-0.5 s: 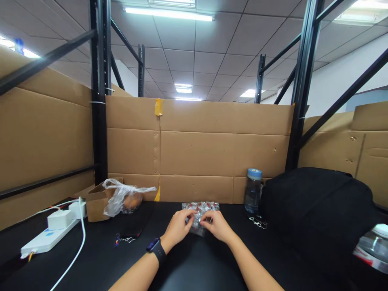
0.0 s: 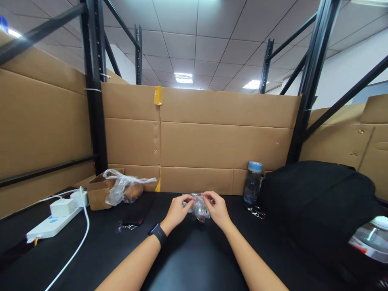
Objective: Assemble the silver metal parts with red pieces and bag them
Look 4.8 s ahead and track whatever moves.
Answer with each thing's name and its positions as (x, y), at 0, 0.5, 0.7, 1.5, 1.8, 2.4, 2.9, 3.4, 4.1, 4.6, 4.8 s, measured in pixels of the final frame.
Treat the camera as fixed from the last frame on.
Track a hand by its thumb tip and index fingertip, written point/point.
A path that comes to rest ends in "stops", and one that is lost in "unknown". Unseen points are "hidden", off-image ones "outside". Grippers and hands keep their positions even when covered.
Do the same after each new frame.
small clear plastic bag: (199, 208) (192, 196) (174, 195) (177, 198) (170, 200) (170, 200) (170, 200) (170, 200) (170, 200) (170, 200) hidden
small clear plastic bag: hidden hidden hidden (201, 210) (199, 209) (202, 210) (202, 211) (199, 213) (199, 198) (167, 188) (172, 197)
left hand: (194, 201)/(196, 202) (188, 198)/(182, 186) (171, 198)/(170, 185) (176, 203)/(176, 191) (187, 208)/(191, 204) (197, 227)/(201, 228) (195, 208)/(197, 206) (197, 217)/(197, 217) (197, 212)/(195, 199) (168, 189)/(171, 187) (170, 193)/(172, 190)
right hand: (204, 199)/(202, 196) (203, 199)/(204, 193) (207, 209)/(204, 203) (207, 215)/(204, 210) (204, 219)/(203, 212) (209, 217)/(204, 211) (208, 204)/(204, 203) (203, 204)/(201, 201) (205, 201)/(208, 193) stops

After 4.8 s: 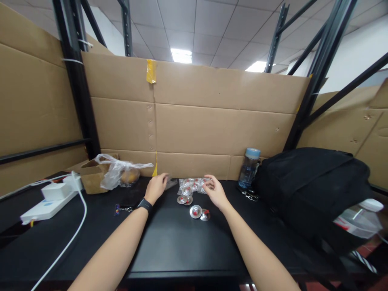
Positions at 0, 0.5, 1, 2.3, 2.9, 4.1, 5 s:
small clear plastic bag: hidden (186, 190) (189, 193) (190, 195) (192, 192) (166, 177) (165, 180)
silver metal disc with red piece: (181, 200) (181, 200) (184, 202) (181, 212) stops
silver metal disc with red piece: (188, 200) (188, 200) (190, 203) (188, 215) stops
left hand: (167, 178)/(170, 175) (165, 185)/(170, 177) (183, 193)/(185, 188) (189, 187)/(190, 188) (188, 185)/(188, 181) (162, 177)/(165, 174) (190, 185)/(192, 182)
right hand: (204, 186)/(204, 178) (194, 192)/(187, 189) (194, 197)/(190, 194) (196, 189)/(195, 191) (197, 189)/(197, 184) (208, 190)/(205, 185) (201, 188)/(200, 185)

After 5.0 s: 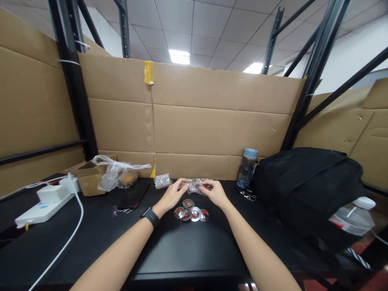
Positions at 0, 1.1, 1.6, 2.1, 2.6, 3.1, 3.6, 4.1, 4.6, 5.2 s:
small clear plastic bag: (194, 187) (191, 195) (194, 184) (164, 172) (167, 179) (163, 180) (163, 180) (163, 180) (163, 180) hidden
small clear plastic bag: hidden hidden hidden hidden (197, 190) (195, 190) (193, 199) (190, 198) (194, 188) (170, 168)
left hand: (188, 185)/(190, 183) (190, 189)/(192, 190) (195, 195)/(192, 183) (165, 175)/(169, 171) (171, 178)/(172, 177) (191, 190)/(191, 189) (192, 194)/(192, 194) (192, 188)/(193, 189) (194, 205)/(195, 189) (169, 176)/(174, 174)
right hand: (199, 188)/(198, 185) (195, 193)/(195, 181) (198, 186)/(201, 180) (197, 191)/(192, 185) (201, 195)/(197, 192) (195, 190)/(195, 188) (195, 190)/(194, 192) (195, 189)/(194, 186) (195, 189)/(198, 182) (202, 184)/(201, 181)

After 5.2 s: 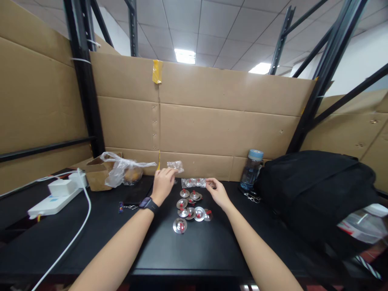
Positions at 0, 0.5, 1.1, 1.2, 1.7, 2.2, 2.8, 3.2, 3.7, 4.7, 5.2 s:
small clear plastic bag: (175, 167) (169, 180) (168, 179) (168, 179) (168, 179) (168, 179) (168, 179) (168, 179) hidden hidden hidden
small clear plastic bag: hidden (206, 185) (198, 193) (201, 197) (202, 199) (196, 191) (202, 180) (198, 180) (171, 176) (168, 180) (168, 180)
small clear plastic bag: hidden hidden hidden hidden hidden hidden hidden hidden (208, 181) (199, 189) (197, 198)
left hand: (175, 175)/(179, 173) (174, 179)/(172, 183) (197, 191)/(198, 187) (198, 199)/(198, 194) (198, 198)/(199, 198) (192, 184)/(194, 182) (202, 199)/(205, 186) (196, 191)/(200, 190) (168, 180)/(174, 178) (197, 188)/(198, 184) (194, 210)/(198, 190)
right hand: (206, 185)/(206, 182) (207, 192)/(205, 184) (204, 187)/(200, 188) (201, 189)/(198, 191) (200, 191)/(198, 190) (201, 192)/(200, 182) (205, 184)/(205, 179) (202, 185)/(201, 177) (211, 189)/(208, 181) (201, 196)/(202, 186) (201, 190)/(200, 192)

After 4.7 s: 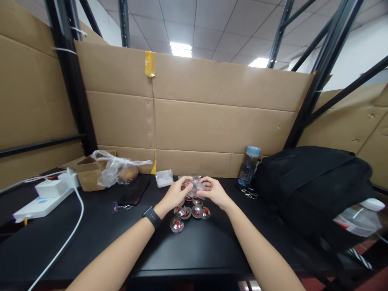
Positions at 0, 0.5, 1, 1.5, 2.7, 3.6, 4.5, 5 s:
small clear plastic bag: (196, 188) (194, 196) (193, 188) (194, 185) (164, 174) (164, 177) stops
small clear plastic bag: hidden hidden hidden hidden (192, 180) (198, 185) (196, 195) (194, 195)
left hand: (193, 186)/(194, 182) (191, 208)/(195, 188) (191, 186)/(192, 185) (196, 199)/(196, 185) (172, 180)/(172, 178) (193, 187)/(196, 182) (192, 190)/(192, 195) (191, 185)/(191, 194)
right hand: (198, 194)/(199, 184) (198, 188)/(197, 190) (198, 189)/(197, 180) (199, 185)/(201, 179) (199, 185)/(193, 179) (202, 182)/(201, 184) (198, 186)/(197, 191) (197, 182)/(194, 187)

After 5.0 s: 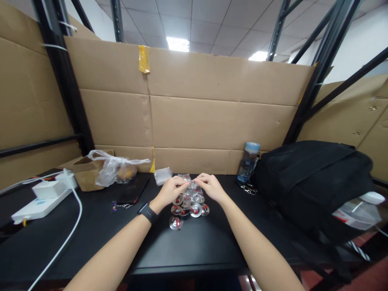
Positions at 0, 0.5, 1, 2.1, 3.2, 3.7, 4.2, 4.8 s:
small clear plastic bag: (193, 192) (194, 190) (191, 179) (192, 180) (164, 173) (169, 175) (161, 174) (161, 174)
small clear plastic bag: (184, 178) hidden hidden hidden (184, 178) (191, 174) (194, 184) (194, 195)
left hand: (190, 183)/(189, 191) (190, 185)/(192, 180) (186, 180)/(184, 172) (192, 189)/(193, 190) (172, 180)/(169, 180) (173, 174)/(174, 174) (191, 191)/(193, 189) (188, 189)/(189, 190)
right hand: (195, 179)/(193, 184) (197, 176)/(194, 180) (198, 180)/(197, 174) (195, 185)/(196, 177) (192, 181)/(187, 175) (195, 175)/(192, 175) (198, 181)/(197, 182) (196, 185)/(193, 188)

